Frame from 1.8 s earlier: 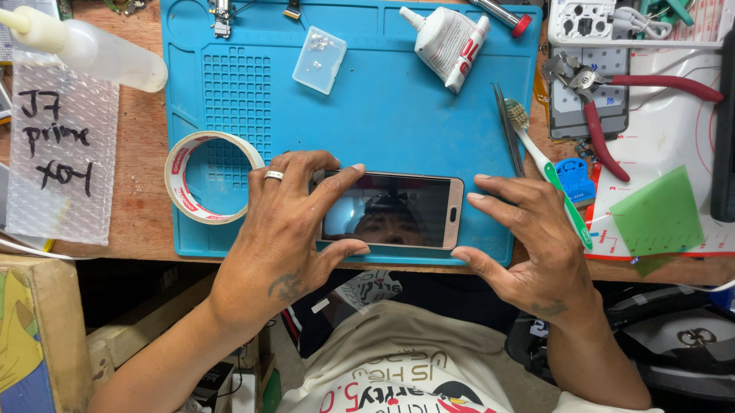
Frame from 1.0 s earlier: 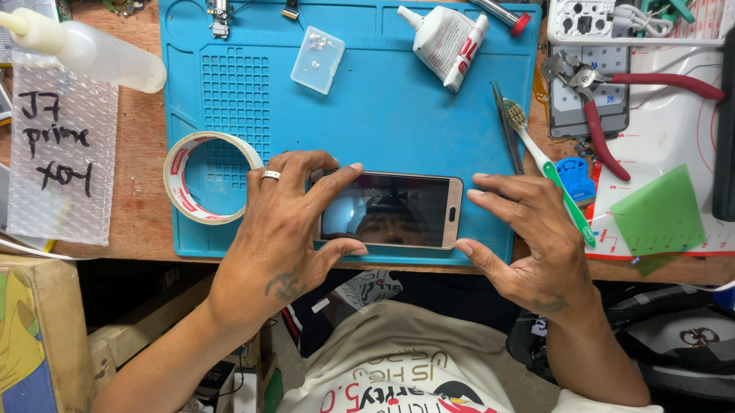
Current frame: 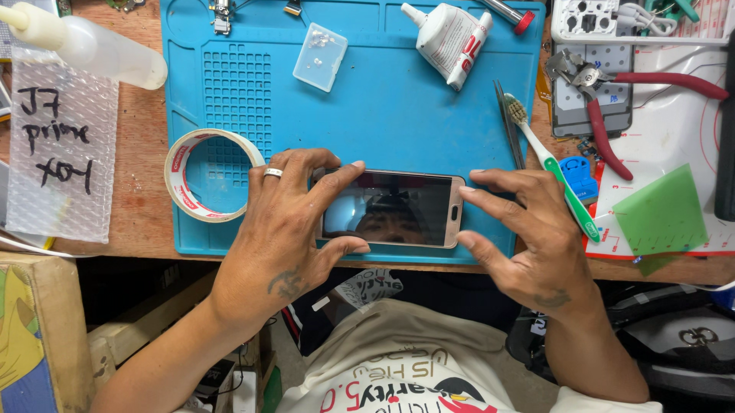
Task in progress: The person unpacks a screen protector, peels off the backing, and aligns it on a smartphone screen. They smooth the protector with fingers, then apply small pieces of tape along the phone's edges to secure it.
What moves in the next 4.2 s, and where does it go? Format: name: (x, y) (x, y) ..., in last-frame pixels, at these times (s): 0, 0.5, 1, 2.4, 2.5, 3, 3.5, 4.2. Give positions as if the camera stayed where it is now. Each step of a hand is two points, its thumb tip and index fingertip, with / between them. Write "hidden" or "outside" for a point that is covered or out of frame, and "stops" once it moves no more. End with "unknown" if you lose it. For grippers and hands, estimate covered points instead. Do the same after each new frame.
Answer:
left hand: (370, 250)/(359, 168) (371, 248)/(360, 165) (373, 246)/(360, 165) (365, 255)/(357, 168) (364, 255)/(356, 168) (364, 254)/(356, 167) (362, 258)/(356, 167) (359, 262)/(356, 169)

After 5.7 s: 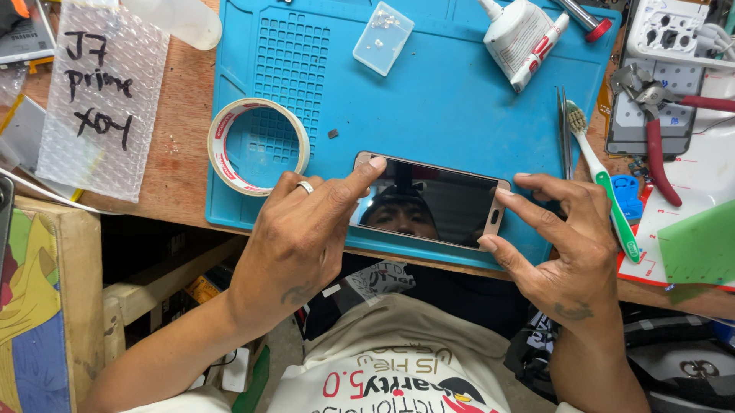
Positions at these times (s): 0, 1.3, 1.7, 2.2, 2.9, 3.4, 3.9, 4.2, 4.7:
gold smartphone: (426, 202) (427, 211) (428, 217) (433, 223) (429, 202) stops
left hand: (352, 207)/(375, 155) (336, 248)/(327, 184) (335, 249)/(313, 183) (354, 223)/(359, 191) (342, 188)/(359, 160) (344, 189)/(358, 160) (343, 196)/(355, 164) stops
right hand: (481, 242)/(503, 195) (465, 258)/(501, 181) (462, 262)/(514, 193) (464, 260)/(531, 193) (500, 217)/(531, 157) (519, 198)/(518, 157) (521, 192)/(522, 150) (520, 189)/(522, 148) (525, 185)/(526, 143)

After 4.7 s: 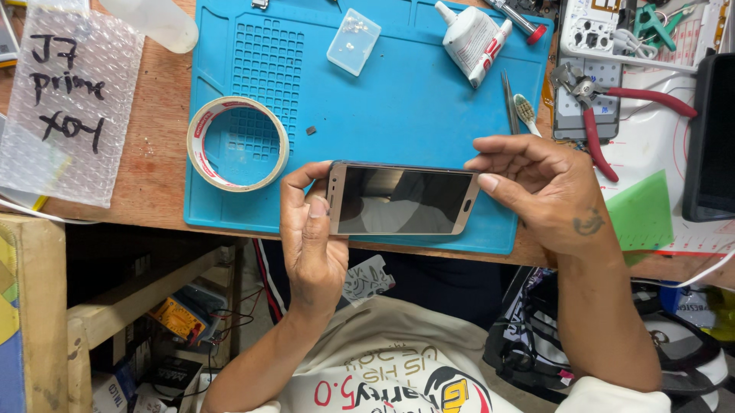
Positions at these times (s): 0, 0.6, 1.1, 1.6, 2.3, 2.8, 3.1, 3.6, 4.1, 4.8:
left hand: (319, 204)/(328, 168) (320, 205)/(329, 166) (321, 194)/(338, 165) (362, 228)/(341, 155) (356, 235)/(339, 157) (356, 239)/(341, 158) (357, 238)/(340, 156) (356, 239)/(341, 156) (359, 239)/(342, 155) (364, 201)/(351, 155)
right hand: (482, 183)/(479, 147) (480, 182)/(481, 150) (451, 179)/(449, 157) (400, 224)/(400, 154) (392, 214)/(406, 161) (396, 201)/(406, 165) (398, 195)/(407, 162) (403, 188)/(410, 162) (406, 180)/(412, 159) (409, 171)/(413, 159)

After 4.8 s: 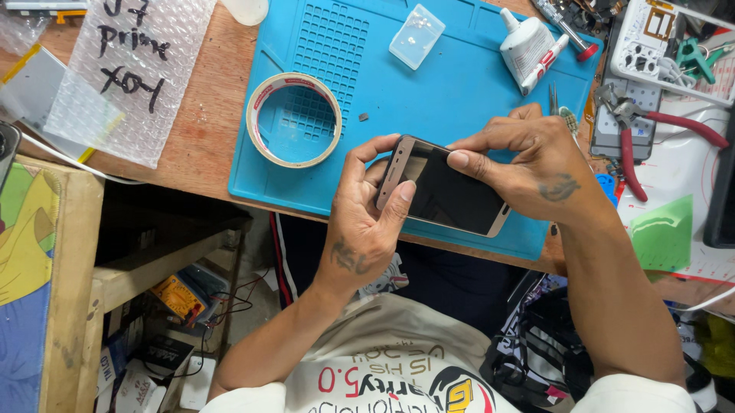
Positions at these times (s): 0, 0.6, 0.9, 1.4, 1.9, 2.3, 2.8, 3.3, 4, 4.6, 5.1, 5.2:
gold smartphone: (446, 186) (449, 189) (429, 169) (371, 220) (301, 212) (291, 223) (195, 243) (242, 200) (419, 150) (447, 153) (460, 143) (460, 143)
blue tape dispenser: hidden hidden hidden hidden outside outside outside (546, 219) (566, 94) (532, 67) stops
left hand: (411, 185)/(400, 141) (406, 173)/(393, 130) (412, 201)/(414, 160) (363, 254)/(364, 208) (303, 231)/(301, 201) (291, 237)/(286, 205) (201, 256)/(197, 234) (250, 218)/(253, 190) (424, 159)/(421, 137) (447, 168)/(444, 131) (457, 159)/(460, 131) (456, 157)/(459, 129)
right hand: (451, 164)/(453, 153) (468, 169)/(460, 151) (468, 149)/(457, 130) (400, 184)/(401, 172) outside outside outside (571, 282)/(584, 294) (567, 174)/(589, 142) (563, 149)/(557, 138) (570, 165)/(570, 159) (559, 165)/(560, 160)

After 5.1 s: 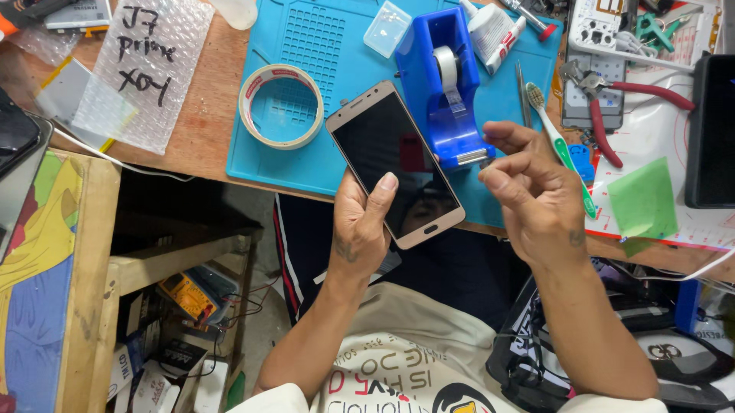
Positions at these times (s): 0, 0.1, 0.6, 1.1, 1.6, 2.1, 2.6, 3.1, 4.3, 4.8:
gold smartphone: (395, 164) (394, 164) (372, 163) (370, 166) (369, 169) (361, 168) (361, 172) (366, 180) (365, 191) (355, 182)
small piece of clear tape: (482, 169) (480, 169) (471, 226) (447, 216) (444, 212) hidden hidden hidden hidden hidden
left hand: (391, 178)/(396, 154) (389, 176)/(394, 151) (375, 178)/(372, 150) (379, 192)/(381, 192) (381, 205)/(374, 174) (369, 201)/(364, 173) (361, 195)/(362, 200) (362, 195)/(369, 177) (361, 210)/(364, 177) (365, 213)/(355, 172)
right hand: (494, 178)/(492, 173) (485, 179)/(485, 175) (487, 225)/(483, 223) (451, 223)/(457, 229) (445, 216)/(455, 219) (451, 229)/(447, 216) (448, 237)/(445, 218) (447, 237)/(447, 219) (442, 238)/(443, 223) (459, 233)/(460, 223)

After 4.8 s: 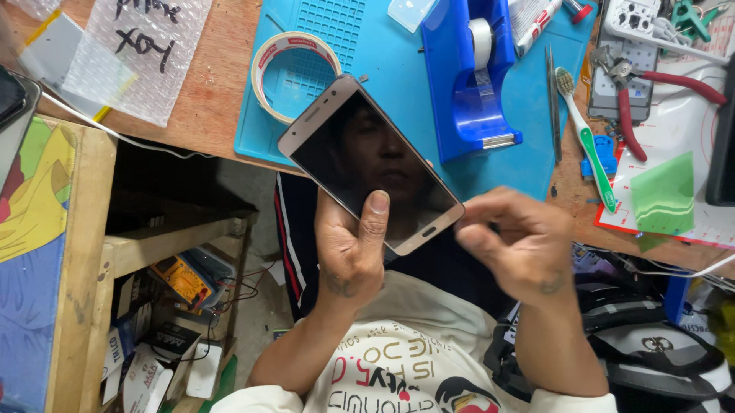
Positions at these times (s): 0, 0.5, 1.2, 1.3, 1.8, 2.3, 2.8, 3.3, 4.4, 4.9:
gold smartphone: (371, 165) (364, 162) (352, 151) (353, 149) (358, 151) (360, 155) (354, 159) (361, 153) (411, 198) (357, 174)
small piece of clear tape: hidden hidden (505, 158) (475, 214) (416, 229) (409, 225) hidden hidden hidden hidden
left hand: (382, 198)/(371, 155) (374, 193)/(360, 144) (360, 177)/(363, 159) (363, 177)/(363, 158) (376, 191)/(352, 145) (379, 197)/(363, 163) (370, 201)/(346, 157) (361, 186)/(357, 141) (385, 205)/(405, 180) (369, 226)/(347, 178)
right hand: (475, 221)/(475, 211) (502, 132)/(505, 129) (505, 178)/(511, 176) (484, 209)/(489, 206) (417, 232)/(429, 235) (415, 226)/(430, 229) (419, 229)/(425, 210) (430, 240)/(428, 208) (432, 232)/(465, 228) (434, 223)/(431, 218)

